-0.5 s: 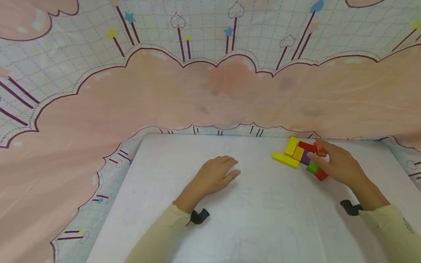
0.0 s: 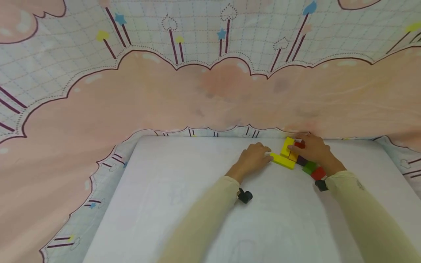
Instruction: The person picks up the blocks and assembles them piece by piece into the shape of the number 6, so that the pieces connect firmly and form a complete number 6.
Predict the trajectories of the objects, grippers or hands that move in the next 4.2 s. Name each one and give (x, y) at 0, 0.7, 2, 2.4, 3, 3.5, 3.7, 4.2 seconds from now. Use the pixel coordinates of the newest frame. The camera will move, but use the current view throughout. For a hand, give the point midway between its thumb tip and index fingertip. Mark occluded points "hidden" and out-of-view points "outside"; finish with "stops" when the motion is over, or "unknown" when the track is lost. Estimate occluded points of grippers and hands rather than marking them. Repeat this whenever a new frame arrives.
long yellow block: (282, 161) (278, 163) (216, 177) (216, 175) (217, 174) stops
long yellow block: (287, 147) (288, 148) (250, 155) (237, 154) (237, 152) (234, 152) stops
left hand: (266, 156) (265, 163) (215, 171) (215, 170) (210, 175) stops
right hand: (285, 143) (285, 144) (248, 150) (237, 149) (235, 151) stops

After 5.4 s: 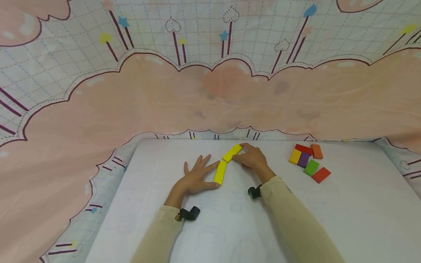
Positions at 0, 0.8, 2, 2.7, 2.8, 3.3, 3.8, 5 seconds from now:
short golden-yellow block: (295, 156) (295, 156) (295, 156) (295, 156) (295, 157) (295, 156) (292, 161) (284, 164)
right hand: (233, 151) (233, 151) (246, 149) (291, 156) (292, 157) (293, 158) (289, 161) (277, 159)

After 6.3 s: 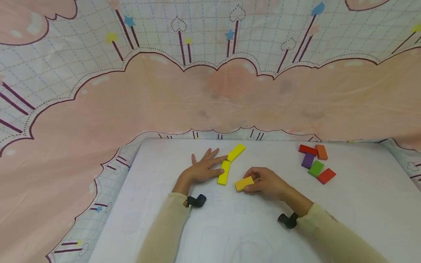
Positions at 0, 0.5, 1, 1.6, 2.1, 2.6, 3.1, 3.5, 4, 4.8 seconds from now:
short golden-yellow block: (244, 183) (238, 185) (235, 185) (234, 187) stops

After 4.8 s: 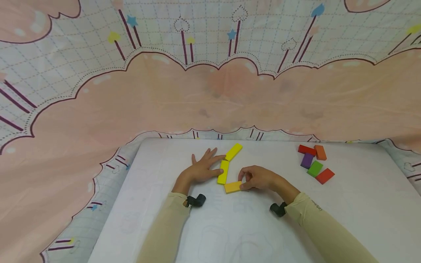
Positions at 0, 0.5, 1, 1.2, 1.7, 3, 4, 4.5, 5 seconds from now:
red block: (326, 176) (326, 176) (326, 176) (326, 176) (326, 176) (323, 174) (285, 188) (268, 190) (260, 189)
right hand: (235, 185) (238, 180) (272, 166) (291, 163) (316, 170) (314, 167) (277, 181) (259, 185) (250, 184)

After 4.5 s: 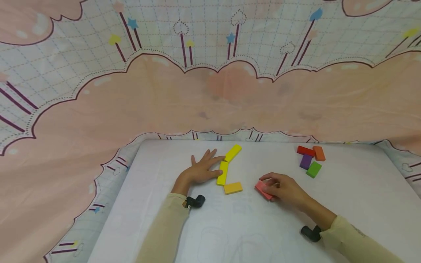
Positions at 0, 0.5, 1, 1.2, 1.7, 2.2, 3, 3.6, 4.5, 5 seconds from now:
red block: (264, 191) (256, 189) stops
right hand: (256, 185) (248, 184) (248, 187) (250, 190) (251, 191) (251, 192) (251, 191) (251, 192) (253, 195) (260, 185)

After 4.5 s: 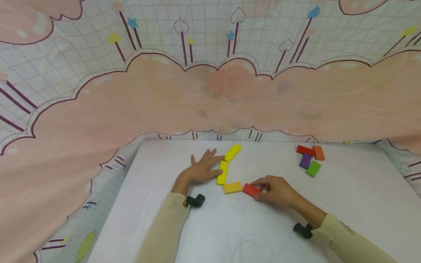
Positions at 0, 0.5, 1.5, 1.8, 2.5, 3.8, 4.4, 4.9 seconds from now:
green block: (313, 169) (313, 169) (313, 169) (313, 167) (314, 164) (300, 175) (285, 187) (279, 190)
right hand: (248, 191) (256, 182) (303, 160) (308, 164) (309, 165) (294, 175) (278, 187) (272, 191)

